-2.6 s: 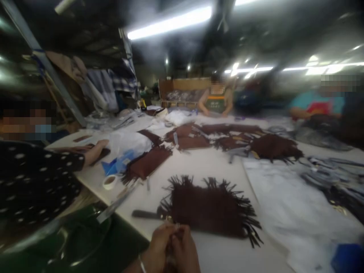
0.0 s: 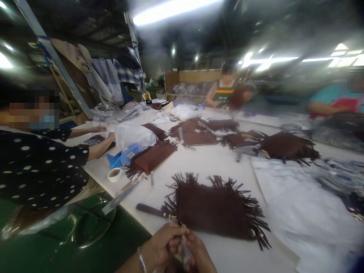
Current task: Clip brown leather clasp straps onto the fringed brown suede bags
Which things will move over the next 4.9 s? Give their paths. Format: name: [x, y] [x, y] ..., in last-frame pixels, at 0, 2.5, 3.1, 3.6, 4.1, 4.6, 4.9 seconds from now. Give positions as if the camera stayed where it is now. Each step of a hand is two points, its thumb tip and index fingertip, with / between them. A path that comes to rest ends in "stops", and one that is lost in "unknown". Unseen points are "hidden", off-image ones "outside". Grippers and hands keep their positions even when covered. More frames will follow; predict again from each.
long clear plastic sleeve: hidden hidden hidden outside [243, 263] [205, 254] [186, 250]
small plastic zipper-pull sleeve: [185, 250] hidden hidden [180, 214] stops
right hand: [184, 239]/[179, 235] [334, 261]/[314, 244] [313, 257]/[313, 245] [335, 266]/[331, 272] [256, 258]/[258, 263] [213, 241]/[219, 257] [189, 238]/[195, 248]

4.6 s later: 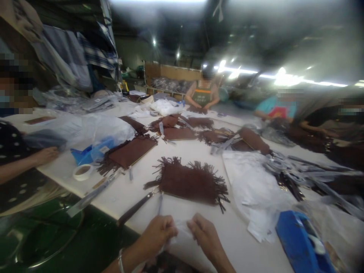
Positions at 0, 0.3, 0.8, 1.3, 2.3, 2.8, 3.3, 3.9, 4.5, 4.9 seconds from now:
long clear plastic sleeve: [182, 231] [165, 232] [146, 233] [140, 238] [119, 247] hidden hidden [88, 230] [106, 247] [110, 249]
left hand: [177, 233]/[171, 237] [162, 240]/[160, 241] [146, 224]/[141, 237] [141, 229]/[136, 238] [125, 230]/[120, 244] [59, 194]/[73, 193] [53, 191]/[67, 193] [86, 217]/[89, 228] [93, 253]/[92, 267] [100, 249]/[100, 263]
right hand: [189, 219]/[194, 231] [168, 221]/[174, 229] [151, 216]/[157, 227] [144, 230]/[151, 220] [134, 229]/[134, 229] [90, 177]/[90, 178] [78, 175]/[75, 169] [101, 215]/[102, 214] [132, 217]/[138, 226] [133, 219]/[140, 228]

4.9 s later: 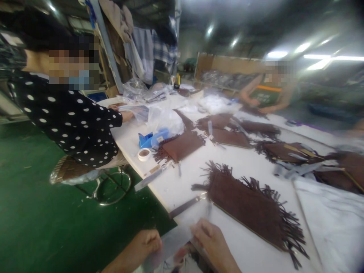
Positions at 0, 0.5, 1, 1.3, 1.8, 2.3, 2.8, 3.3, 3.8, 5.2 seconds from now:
brown leather clasp strap: [185, 206] [185, 206] [177, 212] [180, 208] [180, 208] [180, 208] [179, 211] [179, 212] [179, 214] [185, 223]
long clear plastic sleeve: [171, 243] [172, 242] [159, 239] [152, 237] [156, 233] [159, 231] [162, 227] [165, 226] [168, 226] [181, 239]
left hand: [164, 239]/[159, 249] [178, 228]/[173, 234] unknown
right hand: [193, 225]/[198, 238] [184, 224]/[189, 238] [188, 214]/[179, 205] [189, 209]/[182, 206] [189, 209]/[182, 206] [189, 209]/[183, 205] [189, 212]/[183, 209] [188, 211]/[183, 210] [187, 213]/[182, 212] [193, 218]/[188, 220]

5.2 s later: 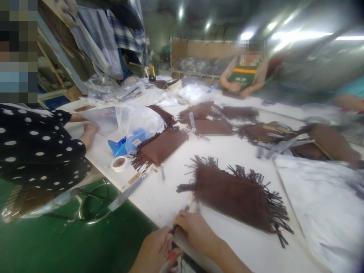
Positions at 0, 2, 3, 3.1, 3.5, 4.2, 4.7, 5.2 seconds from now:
fringed brown suede bag: [233, 197] [236, 202] [235, 205] stops
brown leather clasp strap: [173, 235] [179, 227] [169, 234] [171, 234] [172, 230] [181, 235] [177, 237] [183, 238]
long clear plastic sleeve: [169, 256] hidden [136, 269] [135, 270] [149, 251] [173, 248] [171, 247] [183, 244]
right hand: [181, 227]/[177, 230] [191, 218]/[189, 223] [191, 224]/[188, 227] [192, 225]/[188, 227] [193, 222]/[189, 224] [199, 222]/[192, 219] [196, 219]/[193, 222] [200, 218]/[196, 223]

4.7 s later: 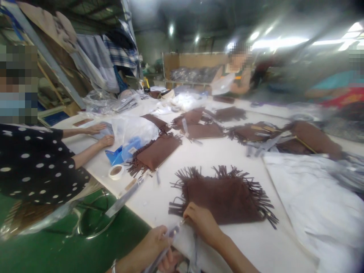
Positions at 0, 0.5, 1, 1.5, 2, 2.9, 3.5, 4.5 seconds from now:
brown leather clasp strap: [169, 237] [175, 238] [174, 246] [179, 247] [179, 246] [163, 252] [159, 262] [162, 271]
long clear plastic sleeve: [164, 247] [175, 244] [173, 249] [178, 249] [178, 248] [160, 257] [155, 268] outside
left hand: [177, 236]/[172, 240] [178, 237]/[175, 241] [178, 225]/[179, 244] [186, 229]/[185, 243] [190, 221]/[187, 229] [180, 232]/[175, 245] [177, 242]/[176, 255] unknown
right hand: [187, 218]/[185, 222] [191, 217]/[187, 222] [192, 218]/[189, 223] [191, 218]/[187, 222] [194, 230]/[187, 220] [202, 224]/[198, 222] [197, 242]/[191, 242] [190, 249]/[185, 246]

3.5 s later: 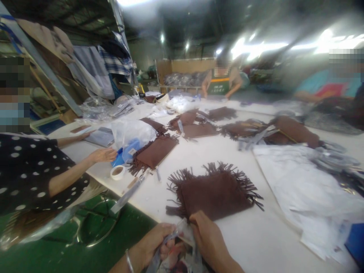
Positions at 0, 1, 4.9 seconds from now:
brown leather clasp strap: [163, 243] [167, 251] [166, 245]
long clear plastic sleeve: [160, 249] [164, 258] [164, 253]
right hand: [196, 224]/[191, 225] [190, 230]/[186, 229] [210, 239]/[211, 246]

